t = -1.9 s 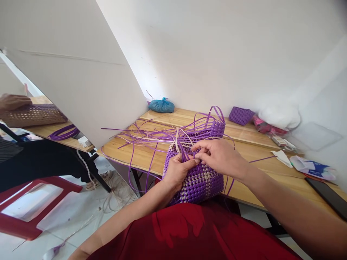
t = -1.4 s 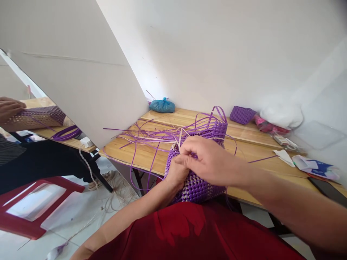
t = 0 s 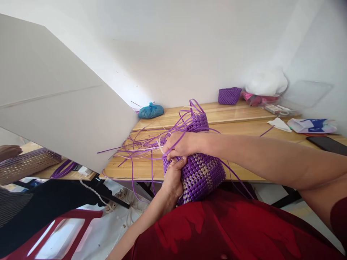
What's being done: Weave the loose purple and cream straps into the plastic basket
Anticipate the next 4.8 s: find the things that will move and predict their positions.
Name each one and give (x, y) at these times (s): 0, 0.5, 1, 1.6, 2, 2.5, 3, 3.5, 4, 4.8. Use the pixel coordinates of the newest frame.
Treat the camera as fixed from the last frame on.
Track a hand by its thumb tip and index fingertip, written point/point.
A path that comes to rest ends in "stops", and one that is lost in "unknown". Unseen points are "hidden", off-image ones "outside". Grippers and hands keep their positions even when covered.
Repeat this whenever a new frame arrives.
purple and cream woven plastic basket with loose straps: (200, 170) (194, 149) (194, 158) (194, 158) (197, 157) (197, 172) (193, 164) (193, 162) (195, 161) (196, 163)
left hand: (188, 157)/(184, 152) (189, 156)/(188, 156) (190, 157)/(189, 160) (191, 159)/(191, 161) (193, 160)/(192, 163) (190, 159)/(188, 160) (186, 159)/(186, 156) (185, 169)/(184, 158) (186, 157)/(186, 154) (186, 158)/(186, 155)
right hand: (168, 156)/(170, 158) (193, 168)/(195, 169) (200, 170)/(207, 174) (199, 170)/(205, 179) (202, 176)/(211, 187) (186, 151)/(189, 153) (211, 107)/(214, 108) (212, 150)/(216, 152) (264, 106)/(262, 105) (232, 156)/(232, 158)

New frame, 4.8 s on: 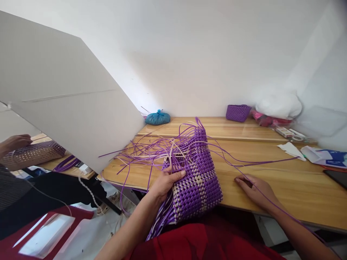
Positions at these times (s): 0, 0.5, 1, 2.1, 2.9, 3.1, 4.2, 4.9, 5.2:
purple and cream woven plastic basket with loose straps: (195, 181) (198, 180) (220, 180) (217, 190) (217, 178) (216, 160) (214, 186) (214, 185) (210, 185)
left hand: (186, 173)/(186, 169) (191, 171)/(189, 167) (216, 169)/(211, 164) (213, 180)/(210, 169) (210, 172)/(204, 167) (204, 166)/(200, 164) (210, 170)/(206, 166) (209, 168)/(207, 168) (206, 166)/(207, 166)
right hand: (236, 178)/(236, 180) (223, 185)/(216, 176) (244, 187)/(240, 177) (195, 162)/(198, 166) unknown

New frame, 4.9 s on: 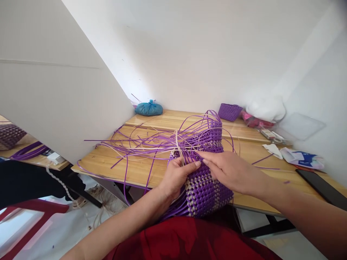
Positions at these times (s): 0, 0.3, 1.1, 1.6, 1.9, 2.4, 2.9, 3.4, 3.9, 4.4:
purple and cream woven plastic basket with loose straps: (206, 181) (201, 181) (205, 175) (203, 177) (201, 182) (200, 184) (201, 182) (203, 182) (204, 183) (203, 172)
left hand: (202, 163)/(199, 163) (199, 161)/(199, 161) (200, 160)/(194, 161) (199, 164)/(192, 164) (198, 163)/(193, 163) (195, 163)/(191, 160) (194, 161)/(192, 162) (198, 160)/(193, 159) (199, 160)/(192, 163) (199, 161)/(192, 165)
right hand: (205, 160)/(194, 154) (199, 165)/(190, 155) (244, 205)/(233, 196) (194, 148)/(194, 153) (201, 168)/(204, 171) (199, 155)/(199, 159) (201, 158)/(198, 160) (202, 160)/(207, 166) (207, 162)/(211, 169) (210, 185)/(211, 192)

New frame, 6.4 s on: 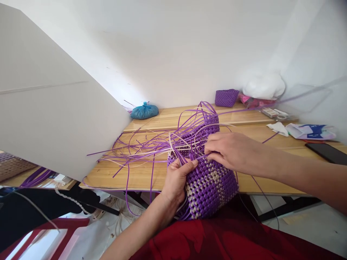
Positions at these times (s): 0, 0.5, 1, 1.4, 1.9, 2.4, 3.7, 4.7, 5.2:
purple and cream woven plastic basket with loose straps: (209, 178) (210, 179) (208, 178) (209, 177) (207, 183) (209, 170) (208, 185) (206, 166) (203, 162)
right hand: (209, 155)/(213, 159) (200, 157)/(201, 158) (203, 153)/(197, 157) (202, 156)/(192, 152) (187, 159)/(190, 163) outside/(131, 44) (181, 161)/(188, 164) (213, 183)/(219, 194) (205, 178)/(211, 187)

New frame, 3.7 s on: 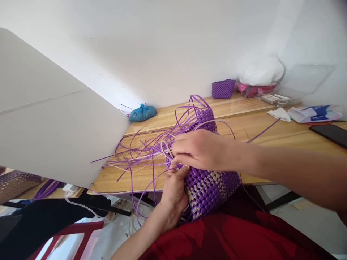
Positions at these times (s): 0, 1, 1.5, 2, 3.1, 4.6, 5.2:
purple and cream woven plastic basket with loose straps: (208, 181) (204, 163) (201, 159) (201, 159) (203, 172) (205, 178) (203, 165)
left hand: (192, 163)/(187, 159) (193, 162)/(190, 166) (194, 163)/(194, 165) (196, 165)/(194, 166) (197, 167)/(194, 166) (192, 168)/(186, 150) (188, 156)/(186, 157)
right hand: (177, 160)/(185, 162) (212, 179)/(219, 189) (203, 174)/(210, 183) (205, 178)/(212, 189) (199, 159)/(204, 168) (180, 157)/(182, 160) (224, 117)/(235, 129)

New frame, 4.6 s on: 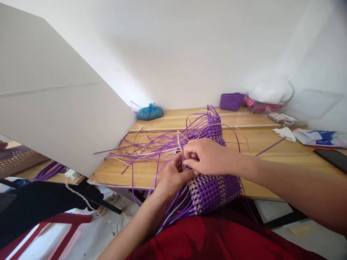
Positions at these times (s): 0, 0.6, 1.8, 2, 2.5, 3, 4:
purple and cream woven plastic basket with loose straps: (211, 182) (209, 170) (204, 180) (203, 179) (200, 179) (206, 178) (203, 179)
left hand: (200, 170)/(194, 153) (195, 159)/(193, 160) (195, 163)/(195, 162) (196, 166)/(196, 165) (197, 163)/(198, 163) (198, 163)/(195, 165) (194, 164)/(190, 161)
right hand: (188, 159)/(190, 162) (234, 127)/(243, 139) (197, 156)/(183, 149) (204, 157)/(187, 144) (193, 167)/(184, 151) (198, 152)/(200, 154) (202, 159)/(206, 166)

